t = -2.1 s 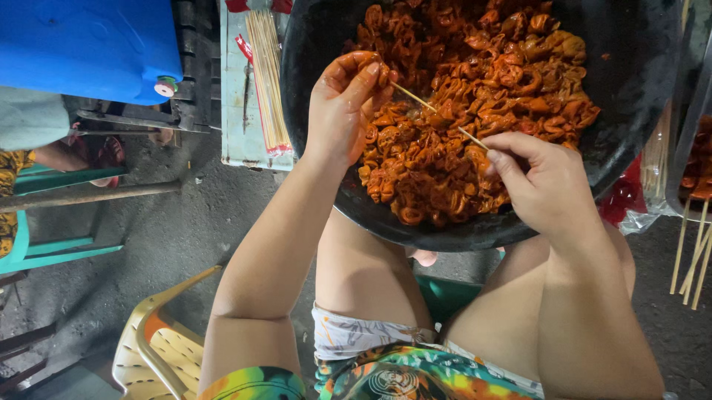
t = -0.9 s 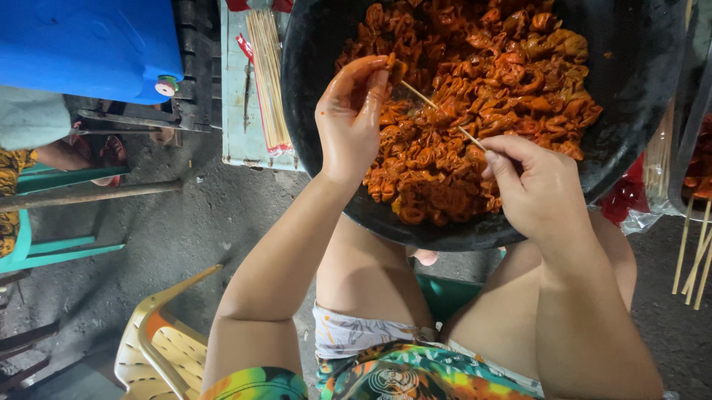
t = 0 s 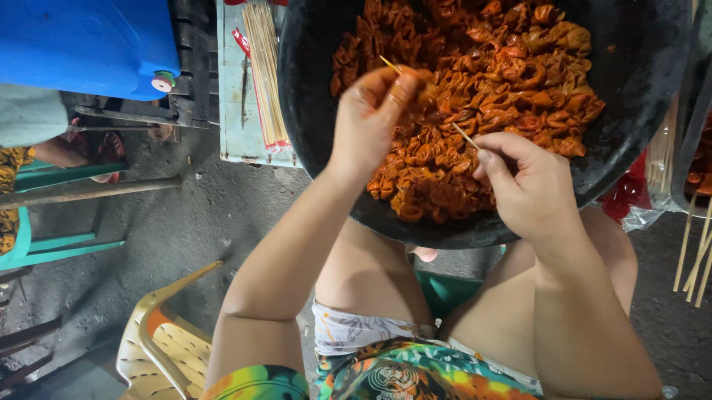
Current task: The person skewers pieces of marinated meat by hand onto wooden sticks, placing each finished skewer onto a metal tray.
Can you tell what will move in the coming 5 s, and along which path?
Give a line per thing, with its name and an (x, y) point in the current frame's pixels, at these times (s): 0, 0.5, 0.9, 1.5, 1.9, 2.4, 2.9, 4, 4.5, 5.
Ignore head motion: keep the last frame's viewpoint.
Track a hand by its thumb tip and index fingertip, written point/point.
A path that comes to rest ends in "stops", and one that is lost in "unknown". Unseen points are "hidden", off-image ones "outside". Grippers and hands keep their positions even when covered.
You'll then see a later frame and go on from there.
wooden skewer with marinated meat: (431, 104) (425, 102) (419, 94) (506, 61) (465, 88) (445, 104) (444, 97) (518, 60) (506, 67) (501, 66)
left hand: (408, 79)/(420, 76) (414, 87)/(414, 79) (419, 89)/(422, 79) (412, 91)/(430, 81) (394, 62)/(398, 44) (370, 58)/(378, 33) (421, 97)/(419, 55) (413, 66)/(431, 43) (389, 104)/(400, 94) (376, 107)/(385, 101)
right hand: (483, 155)/(477, 147) (472, 152)/(466, 142) (469, 147)/(465, 142) (536, 131)/(532, 122) (516, 143)/(511, 126) (501, 151)/(496, 134) (502, 149)/(495, 134) (546, 129)/(545, 111) (535, 134)/(531, 117) (531, 131)/(527, 114)

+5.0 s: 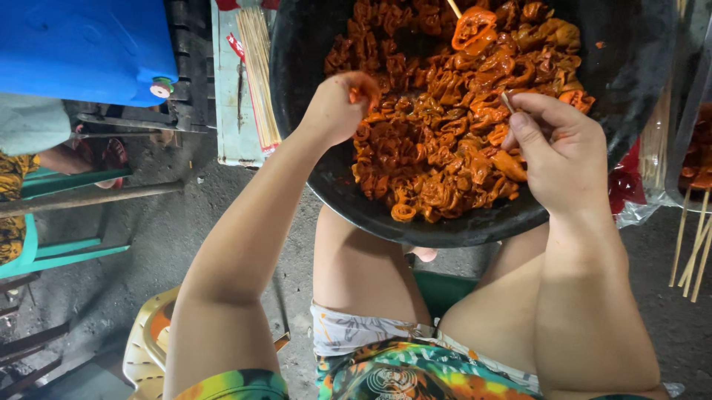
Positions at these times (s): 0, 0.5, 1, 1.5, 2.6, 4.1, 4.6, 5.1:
wooden skewer with marinated meat: (484, 56) (481, 54) (439, 86) (420, 108) (405, 99) (399, 93) (501, 31) (512, 27)
left hand: (366, 102)/(375, 95) (397, 104)/(396, 100) (367, 82)/(367, 66) (343, 81)/(337, 60) (351, 88)/(339, 55) (384, 80)/(388, 65) (382, 39)/(384, 28) (415, 93)/(422, 66)
right hand: (515, 119)/(511, 103) (515, 117)/(511, 102) (495, 137)/(487, 121) (486, 147)/(474, 129) (465, 142)/(458, 131) (462, 144)/(458, 135) (521, 101)/(522, 96) (531, 99)/(532, 92)

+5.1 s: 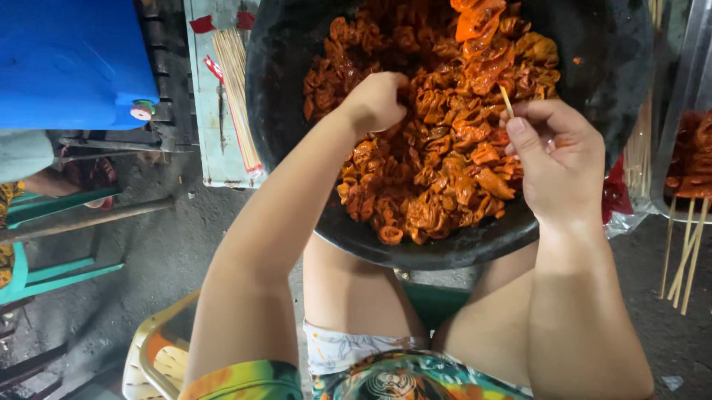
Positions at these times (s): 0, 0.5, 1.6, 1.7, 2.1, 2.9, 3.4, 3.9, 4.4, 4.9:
wooden skewer with marinated meat: (487, 50) (479, 41) (452, 68) (452, 66) (455, 60) (469, 61) (479, 52) (484, 55) (482, 54) (482, 61)
left hand: (399, 107)/(405, 79) (379, 45)/(382, 36) (354, 97)/(344, 98) (366, 79)/(364, 72) (392, 64)/(386, 50) (371, 99)/(381, 82) (447, 83)/(445, 56) (418, 165)/(420, 139) (400, 79)/(399, 76) (391, 74)/(403, 61)
right hand: (510, 121)/(511, 114) (507, 126)/(508, 115) (502, 135)/(498, 125) (503, 136)/(499, 126) (509, 135)/(505, 125) (518, 131)/(514, 122) (522, 129)/(521, 118) (521, 130)/(523, 119) (524, 131)/(523, 121) (526, 135)/(525, 124)

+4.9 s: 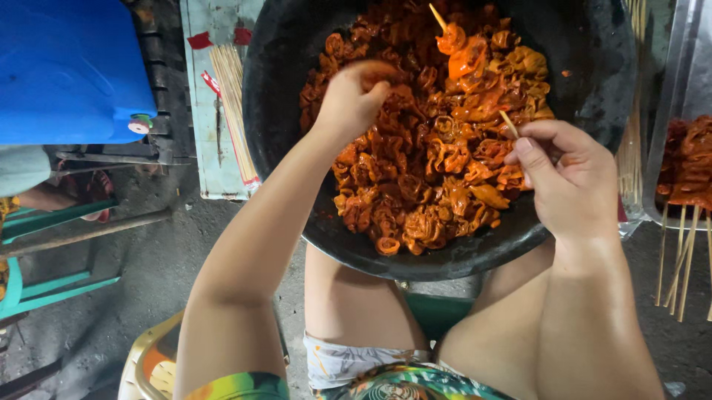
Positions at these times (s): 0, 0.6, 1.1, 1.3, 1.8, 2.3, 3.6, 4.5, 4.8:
wooden skewer with marinated meat: (474, 69) (475, 63) (475, 65) (478, 67) (442, 95) (435, 103) (429, 104) (439, 72) (447, 59)
orange marinated meat piece: hidden hidden hidden (388, 30) (371, 66) (372, 70) (380, 74) (406, 32) (422, 13)
left hand: (385, 81)/(396, 69) (382, 30)/(378, 25) (402, 32)/(393, 25) (396, 31)/(389, 21) (351, 59)/(356, 49) (358, 66)/(360, 48) (366, 78)/(359, 59) (394, 110)/(394, 81) (416, 160)/(413, 120)
right hand: (520, 142)/(519, 131) (521, 138)/(520, 127) (521, 142)/(522, 129) (521, 140)/(522, 127) (500, 151)/(496, 141) (495, 156)/(491, 143) (488, 157)/(486, 146) (488, 147)/(485, 139) (489, 141)/(487, 130)

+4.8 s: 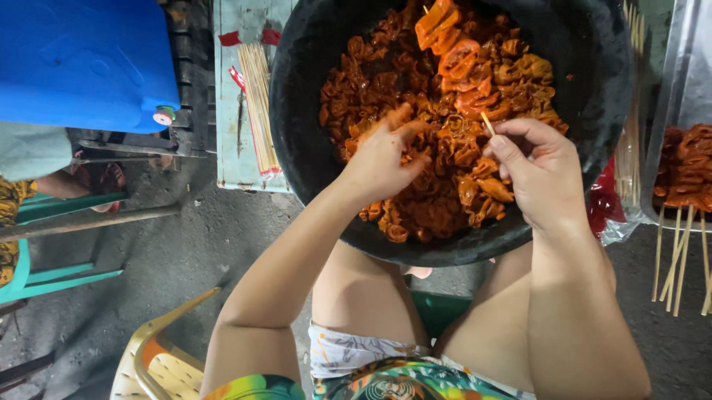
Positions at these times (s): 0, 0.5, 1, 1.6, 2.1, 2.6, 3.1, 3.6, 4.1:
wooden skewer with marinated meat: (458, 64) (468, 57) (462, 111) outside outside hidden hidden hidden hidden
thin wooden skewer: hidden hidden hidden hidden hidden hidden outside (592, 278) (656, 169)
orange marinated meat piece: (437, 22) (447, 9) (437, 66) outside hidden hidden hidden hidden hidden
left hand: (425, 158)/(425, 120) (395, 206)/(391, 183) (390, 199)/(385, 184) (383, 194)/(377, 184) (392, 198)/(387, 182) (391, 205)/(390, 189) (396, 205)/(391, 186) (454, 100)/(449, 94) (427, 139)/(437, 128)
right hand: (494, 140)/(493, 130) (504, 137)/(490, 137) (498, 197)/(493, 187) outside outside (634, 44)/(635, 42) outside (643, 240)/(631, 235) (582, 240)/(570, 229)

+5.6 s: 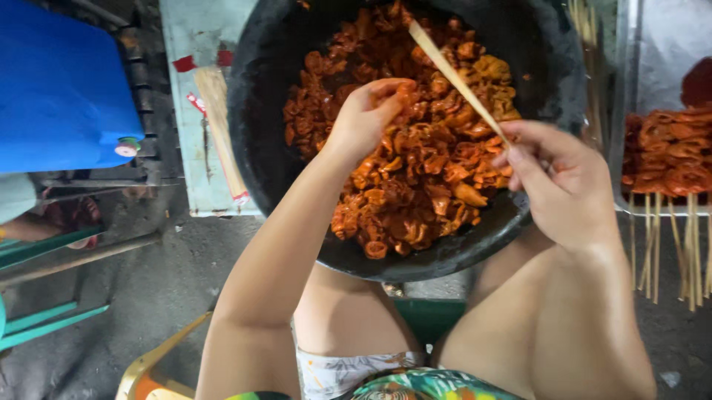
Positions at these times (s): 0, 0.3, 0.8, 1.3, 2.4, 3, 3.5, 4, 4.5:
thin wooden skewer: (462, 87) (429, 128) (412, 139) (415, 135) (394, 130) (377, 90) (463, 37) (484, 29) (436, 55)
red-orange marinated meat piece: (404, 98) (368, 100) (355, 104) (359, 101) (351, 92) (404, 107) (474, 65) (492, 52) (451, 76)
left hand: (406, 97)/(414, 83) (356, 101)/(367, 84) (343, 102)/(347, 94) (341, 99)/(347, 90) (329, 84)/(342, 85) (385, 99)/(397, 95) (418, 77)/(397, 61) (416, 150)/(419, 122) (357, 195)/(358, 174)
right hand: (514, 152)/(507, 131) (489, 164)/(480, 146) (473, 171)/(464, 153) (473, 168)/(462, 151) (435, 160)/(431, 148) (429, 140)/(428, 136) (490, 113)/(488, 105) (504, 103)/(500, 99) (474, 118)/(473, 113)

